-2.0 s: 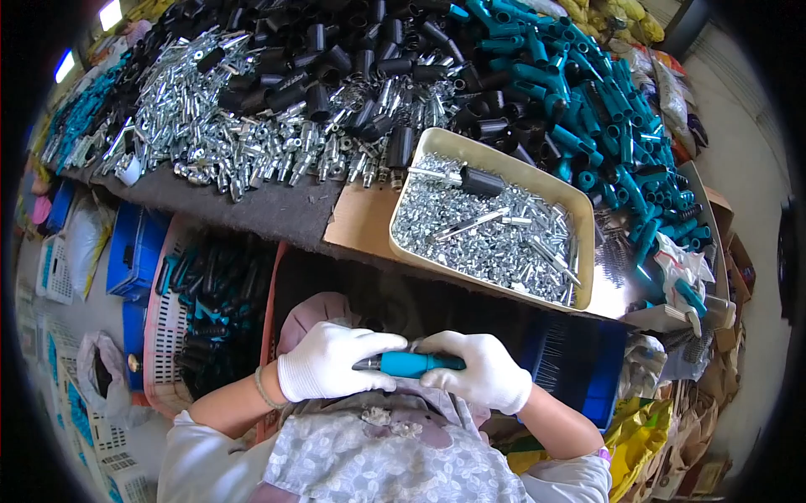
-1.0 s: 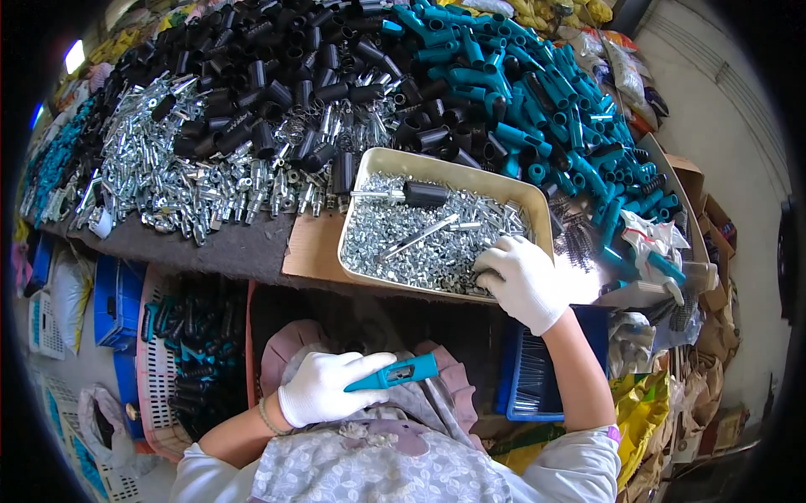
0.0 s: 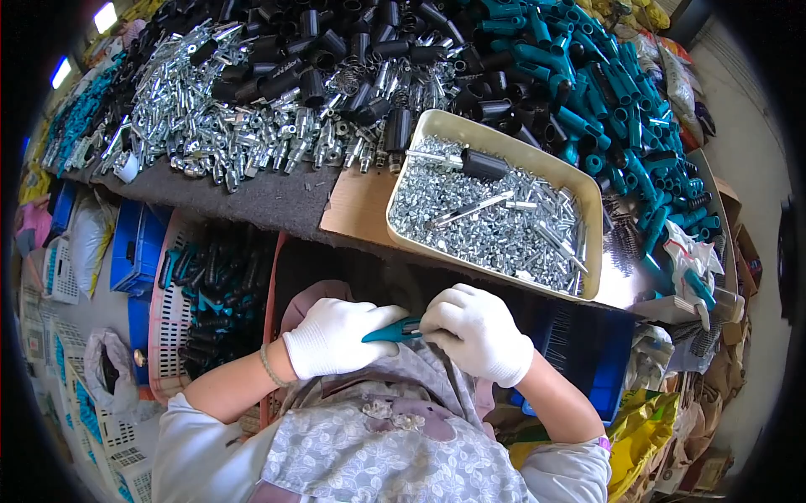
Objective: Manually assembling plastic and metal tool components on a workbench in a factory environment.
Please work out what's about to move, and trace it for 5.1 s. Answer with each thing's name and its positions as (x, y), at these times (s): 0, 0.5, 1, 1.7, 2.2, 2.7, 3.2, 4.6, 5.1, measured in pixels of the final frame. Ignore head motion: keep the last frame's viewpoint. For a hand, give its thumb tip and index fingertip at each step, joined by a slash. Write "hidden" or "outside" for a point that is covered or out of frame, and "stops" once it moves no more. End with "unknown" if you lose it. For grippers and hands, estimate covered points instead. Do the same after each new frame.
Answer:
teal slotted tool housing with metal tube: (401, 331) (399, 333) (402, 334) (415, 344) (399, 345) (409, 359) (424, 337) (394, 336) (430, 324)
left hand: (395, 348)/(401, 320) (395, 349)/(402, 321) (400, 352)/(404, 323) (404, 364)/(415, 329) (409, 359)/(413, 328) (408, 377)/(418, 345) (404, 358)/(414, 322) (391, 354)/(409, 293) (405, 349)/(417, 314)
right hand: (430, 338)/(429, 330) (432, 335)/(431, 327) (429, 340)/(431, 332) (445, 342)/(450, 332) (430, 354)/(434, 340) (428, 370)/(439, 349) (495, 248)/(505, 238) (405, 352)/(408, 325) (487, 238)/(497, 235)

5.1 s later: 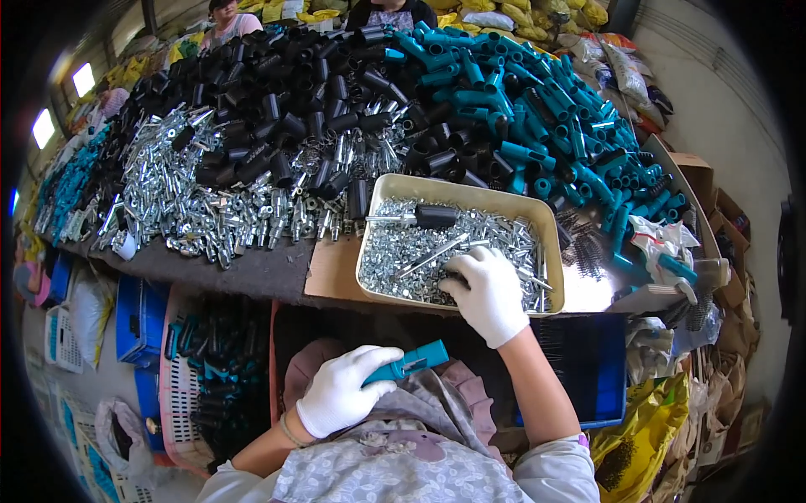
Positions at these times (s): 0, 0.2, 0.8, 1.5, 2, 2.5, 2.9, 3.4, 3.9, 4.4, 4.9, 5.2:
teal slotted tool housing with metal tube: (411, 362) (404, 361) (390, 330) (391, 326) (396, 335) (371, 338) (383, 336) (382, 343) (415, 358) (419, 371) (423, 368) (418, 375)
black plastic sleeve: (436, 216) (436, 216) (436, 216) (436, 216) (436, 216) (441, 216) (472, 214) (488, 209) (457, 311) (454, 327) (469, 324) (456, 321)
left hand: (393, 387)/(397, 355) (390, 385)/(388, 352) (376, 355)/(384, 327) (381, 359)/(380, 328) (383, 368)/(383, 334) (347, 354)/(371, 331) (359, 353)/(380, 332) (362, 361)/(377, 337) (396, 378)/(406, 355) (406, 381)/(417, 364) (405, 382)/(413, 362) (397, 380)/(415, 370)
right hand: (449, 279)/(457, 274) (457, 274)/(461, 271) (396, 350)/(402, 346) (399, 351)/(400, 347) (382, 351)/(388, 321) (446, 223)/(438, 208) (471, 221)/(464, 207) (503, 212)/(504, 206) (473, 323)/(467, 272) (486, 328)/(464, 282) (468, 325)/(468, 289) (454, 338)/(466, 281)

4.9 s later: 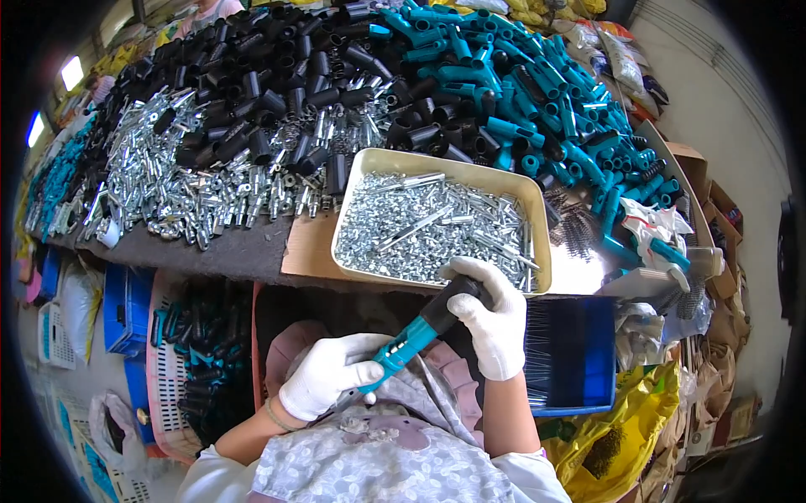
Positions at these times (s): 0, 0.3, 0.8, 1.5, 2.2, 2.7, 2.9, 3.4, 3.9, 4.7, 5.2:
teal slotted tool housing with metal tube: (403, 348) (397, 356) (393, 366) (390, 368) (387, 354) (392, 341) (386, 343) (398, 328) (379, 347) (321, 371) (325, 395)
black plastic sleeve: (451, 303) (436, 300) (426, 331) (409, 365) (406, 350) (414, 338) (412, 340) (417, 319) (393, 342) (345, 370) (342, 400)
dark coil spring: hidden hidden hidden hidden (571, 249) (449, 330) (446, 323) (439, 309) (423, 326) hidden hidden
teal angled handle with black grip: (583, 163) (583, 163) (583, 163) (583, 163) (583, 163) (583, 163) (583, 163) (574, 141) (561, 150) (422, 368) (414, 376)
left hand: (384, 363)/(394, 342) (375, 361)/(397, 351) (390, 350)/(407, 341) (401, 387)/(393, 356) (397, 375)/(389, 344) (407, 371)/(397, 328) (408, 374)/(400, 326) (419, 355)/(398, 307) (400, 376)/(384, 325) (341, 393)/(342, 350) (336, 409)/(352, 387)
right hand: (449, 304)/(450, 265) (435, 317)/(448, 258) (433, 343)/(425, 294) (558, 241)/(563, 234) (566, 249)/(573, 240) (458, 339)/(457, 327) (430, 339)/(432, 327) (537, 143)/(550, 134) (567, 169)/(568, 145) (421, 383)/(402, 350) (405, 401)/(374, 388)

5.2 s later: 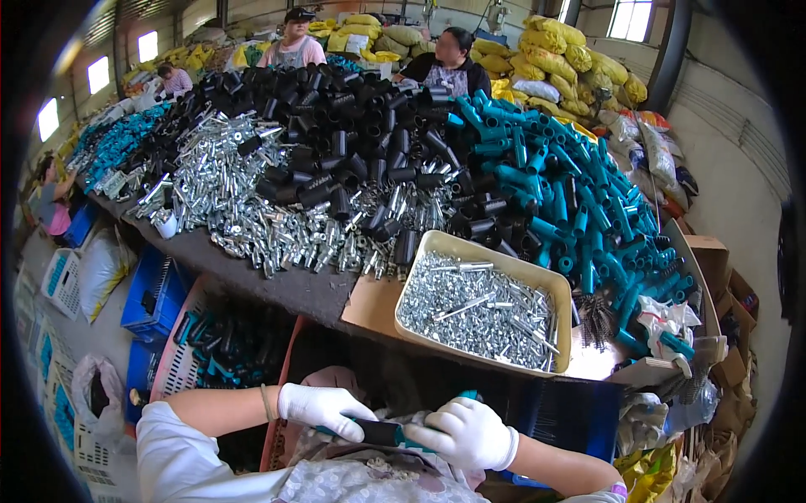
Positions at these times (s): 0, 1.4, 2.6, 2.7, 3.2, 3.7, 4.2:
teal slotted tool housing with metal tube: (353, 430) (349, 422) (343, 419) (354, 411) (398, 402) (391, 403) (396, 420)
black plastic sleeve: (378, 433) (368, 424) (361, 423) (368, 417) (405, 426) hidden hidden
teal angled handle with black grip: (441, 425) (440, 422) (401, 434) (405, 448) (414, 446) (462, 423) hidden
silver metal tool head: hidden hidden hidden hidden (269, 274) (346, 349) (346, 386)
left hand: (363, 442)/(376, 430) (355, 421)/(356, 408) (339, 417)/(341, 407) (347, 403)/(350, 392) (275, 283)/(267, 272) (345, 356)/(349, 330) (363, 401)/(369, 374)
right hand: (428, 445)/(406, 429) (470, 382)/(449, 365) (393, 400)/(398, 399) (369, 412)/(368, 406) (387, 413)/(383, 399) (379, 412)/(385, 374) (381, 426)/(373, 407)

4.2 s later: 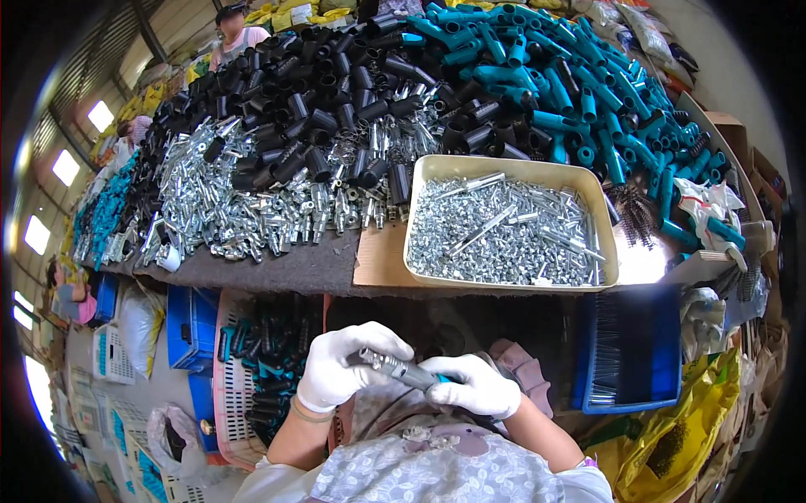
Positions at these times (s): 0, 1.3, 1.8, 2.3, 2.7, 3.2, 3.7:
teal slotted tool housing with metal tube: (441, 381) (450, 377) (459, 364) (449, 340) hidden hidden hidden
teal angled handle with black grip: hidden (542, 367) (503, 339) (401, 375) hidden hidden hidden
silver metal tool head: (375, 360) (384, 359) (387, 357) (457, 323) hidden hidden hidden
left hand: (392, 375)/(394, 341) (382, 370)/(393, 355) (409, 386)/(395, 316) (398, 402)/(405, 352) (426, 364)/(420, 348) (428, 354)/(423, 344) (448, 346)/(435, 329)
right hand: (426, 392)/(415, 371) (428, 385)/(432, 360) (441, 381)/(438, 353) (472, 305)/(462, 307) (447, 320)/(441, 323) (432, 356)/(427, 358) (435, 333)/(431, 334)

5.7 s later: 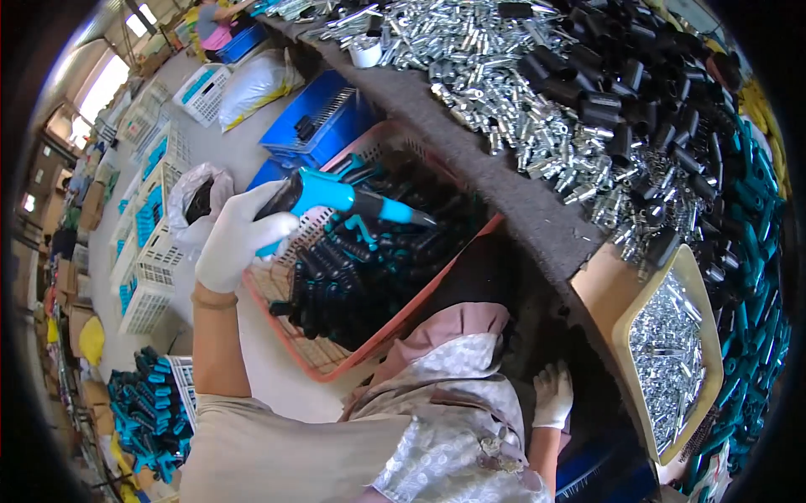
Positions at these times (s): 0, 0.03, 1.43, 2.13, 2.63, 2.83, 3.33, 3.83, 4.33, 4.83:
teal slotted tool housing with metal tube: (393, 210) (374, 205) hidden hidden hidden hidden hidden hidden hidden hidden
silver metal tool head: (427, 221) (404, 214) hidden hidden hidden hidden hidden hidden hidden hidden
silver metal tube: hidden hidden hidden hidden hidden hidden hidden hidden (650, 376) (564, 391)
left hand: (292, 222)/(300, 198) (294, 220)/(298, 196) (653, 332)/(667, 314) (687, 192)/(681, 184) (698, 198)/(691, 194) (700, 194)/(695, 189) (702, 196)/(699, 192) (699, 205)/(694, 200) (665, 355)/(657, 352) (545, 432)/(560, 411)
right hand: (563, 373)/(560, 360) (558, 372)/(556, 359) (687, 398)/(693, 395) (667, 409)/(682, 409) (668, 416)/(683, 422) (668, 419)/(681, 424) (677, 412)/(689, 417) (676, 413)/(688, 418) (633, 398)/(655, 390) (686, 341)/(690, 320)

